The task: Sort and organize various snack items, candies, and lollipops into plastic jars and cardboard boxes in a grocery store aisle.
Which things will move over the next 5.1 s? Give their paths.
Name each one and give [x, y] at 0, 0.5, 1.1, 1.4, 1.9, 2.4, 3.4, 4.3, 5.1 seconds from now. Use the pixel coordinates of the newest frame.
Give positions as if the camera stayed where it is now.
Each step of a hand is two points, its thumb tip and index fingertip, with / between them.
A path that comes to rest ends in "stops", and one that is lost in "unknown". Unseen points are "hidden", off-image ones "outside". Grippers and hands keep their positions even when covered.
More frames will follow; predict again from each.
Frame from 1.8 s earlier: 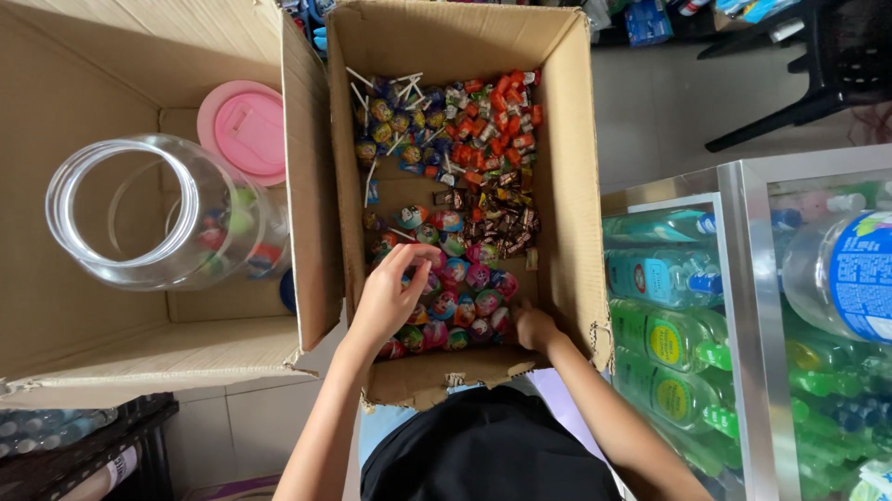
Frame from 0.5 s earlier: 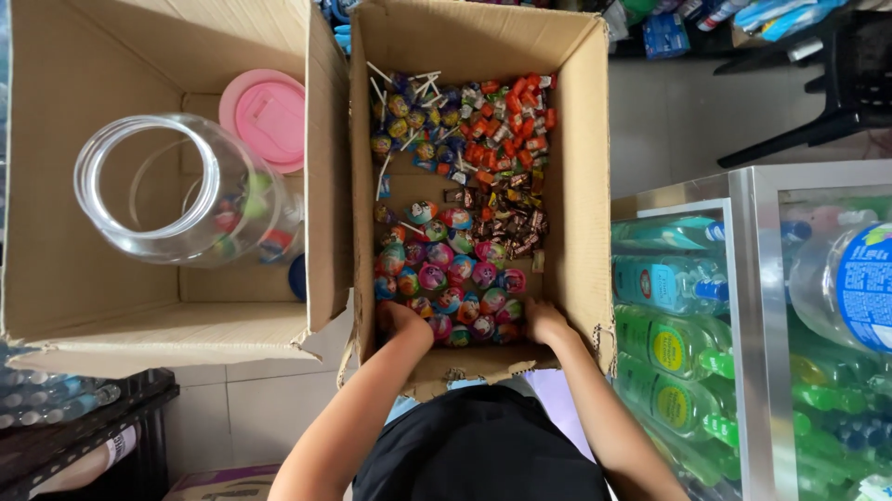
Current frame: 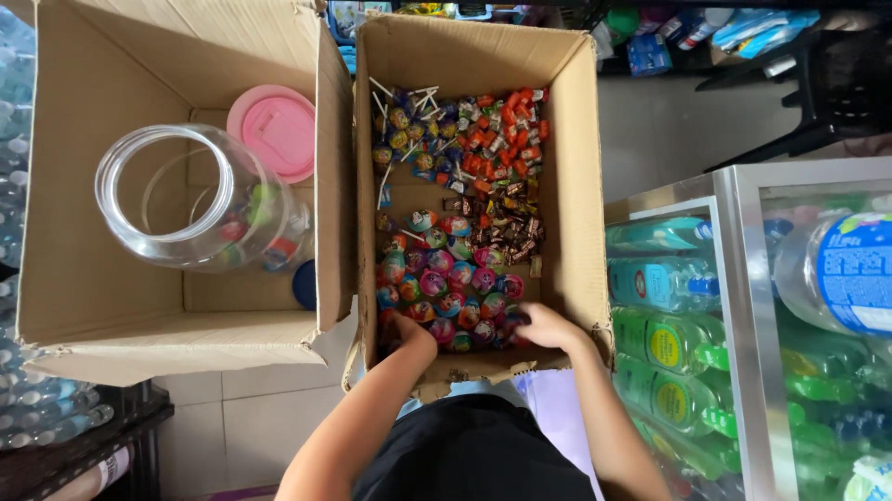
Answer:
blue and red candy egg: [516, 319] [496, 307] [283, 229] [146, 196] hidden hidden hidden hidden hidden
blue and red candy egg: hidden [438, 342] [257, 355] [140, 323] [119, 181] hidden hidden hidden hidden
pink and green candy egg: hidden hidden hidden hidden hidden hidden hidden [434, 257] [123, 194]
pink and green candy egg: hidden hidden hidden hidden hidden hidden hidden [481, 282] [403, 234]
left hand: [447, 352]/[446, 338] [431, 371]/[434, 349] [250, 388]/[250, 337] [145, 339]/[126, 304] [141, 190]/[92, 162] [171, 193]/[152, 154] [435, 272]/[447, 257] [437, 288]/[434, 259] [135, 195]/[104, 173]
right hand: [517, 333]/[517, 315] [505, 313]/[500, 292] [300, 231]/[292, 194] [176, 177]/[179, 137] [315, 188]/[309, 173] [448, 237]/[446, 228] [510, 309]/[500, 293] [483, 282]/[489, 273] [419, 232]/[421, 218]

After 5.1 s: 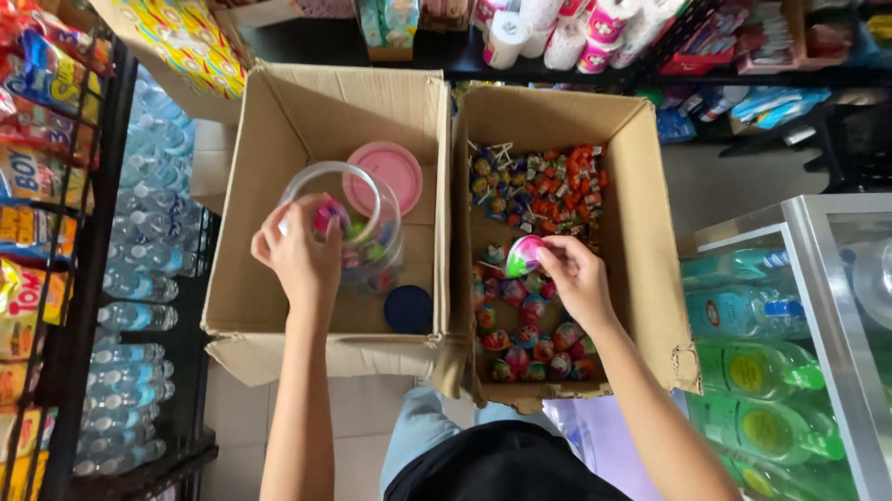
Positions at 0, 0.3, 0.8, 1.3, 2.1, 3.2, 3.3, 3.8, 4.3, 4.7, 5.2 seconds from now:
pink and green candy egg: [524, 256] [440, 218] hidden hidden hidden hidden hidden hidden hidden hidden hidden
blue and pink candy egg: hidden hidden hidden hidden hidden [524, 267] [525, 270] [539, 283] [569, 288] [589, 303] [611, 303]
left hand: [335, 218]/[321, 201] [322, 228]/[316, 199] [308, 221]/[290, 196] [311, 226]/[293, 204] [519, 279]/[529, 264] [508, 274]/[514, 263] [508, 274]/[514, 263] [535, 301]/[529, 288] [513, 313]/[513, 304] [510, 324]/[509, 309] [546, 353]/[555, 337]
right hand: [540, 253]/[538, 243] [452, 218]/[452, 203] [350, 190]/[367, 160] [507, 213]/[505, 207] [520, 301]/[526, 283] [527, 274]/[528, 254] [525, 279]/[529, 259] [541, 292]/[547, 272] [570, 302]/[575, 279] [584, 312]/[590, 293] [610, 309]/[614, 299]

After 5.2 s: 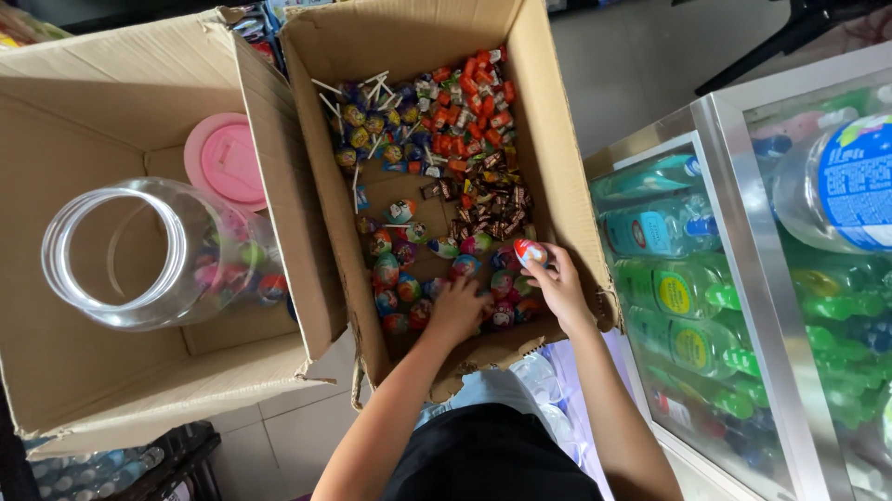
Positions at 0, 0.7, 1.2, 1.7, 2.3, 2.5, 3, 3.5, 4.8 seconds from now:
blue and pink candy egg: [531, 253] [512, 264] [522, 245] [509, 240] [505, 239] [502, 237] [489, 240] [424, 259] [340, 333]
left hand: [475, 315]/[483, 296] [468, 302]/[472, 283] [418, 254]/[409, 233] [439, 271]/[429, 247] [442, 254]/[433, 233] [434, 249]/[401, 225] [434, 256]/[394, 231] [439, 264]/[420, 250] [356, 341]/[328, 328]
right hand: [530, 262]/[536, 246] [511, 272]/[525, 258] [516, 257]/[525, 234] [506, 253]/[512, 226] [501, 251]/[505, 226] [500, 249]/[502, 224] [489, 252]/[487, 227] [460, 269]/[437, 227] [426, 304]/[409, 284]

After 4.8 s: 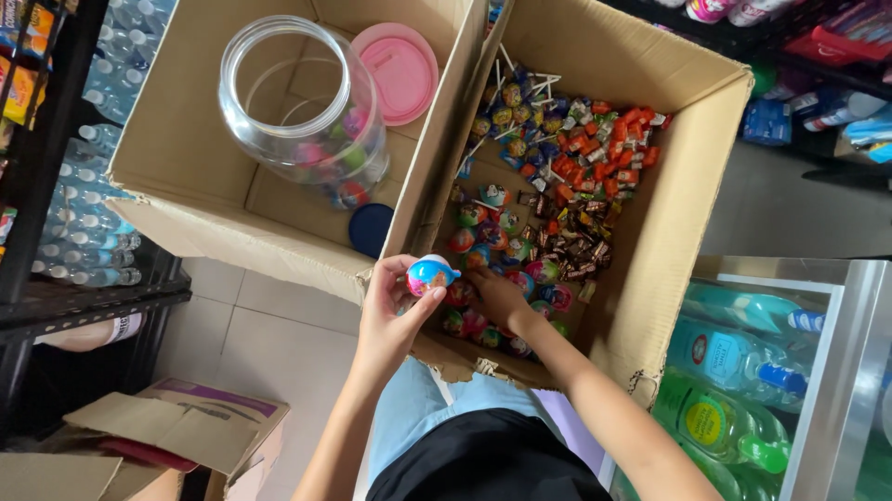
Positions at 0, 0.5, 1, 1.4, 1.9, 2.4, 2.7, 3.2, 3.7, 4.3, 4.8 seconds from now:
blue and pink candy egg: [431, 276] [430, 286] [432, 299] [433, 291] [435, 288] [430, 288] [435, 293] [438, 294] [440, 289] [431, 282] [433, 286]
magenta candy egg: hidden hidden hidden hidden hidden [519, 287] [509, 285] [494, 281] [513, 274] [515, 289] [515, 289]
left hand: [440, 291]/[421, 265] [438, 292]/[423, 272] [434, 297]/[430, 282] [436, 301]/[420, 274] [443, 306]/[422, 267] [441, 306]/[416, 269] [444, 308]/[417, 271] [449, 310]/[420, 270] [448, 310]/[432, 266] [437, 303]/[420, 259] [436, 305]/[420, 261]
right hand: [471, 299]/[466, 274] [471, 293]/[460, 274] [527, 319]/[519, 299] [478, 325]/[478, 292] [474, 327]/[475, 297] [540, 276]/[535, 254] [508, 287]/[497, 265] [490, 296]/[497, 264] [506, 282]/[523, 267] [550, 294]/[549, 274] [529, 304]/[532, 285]

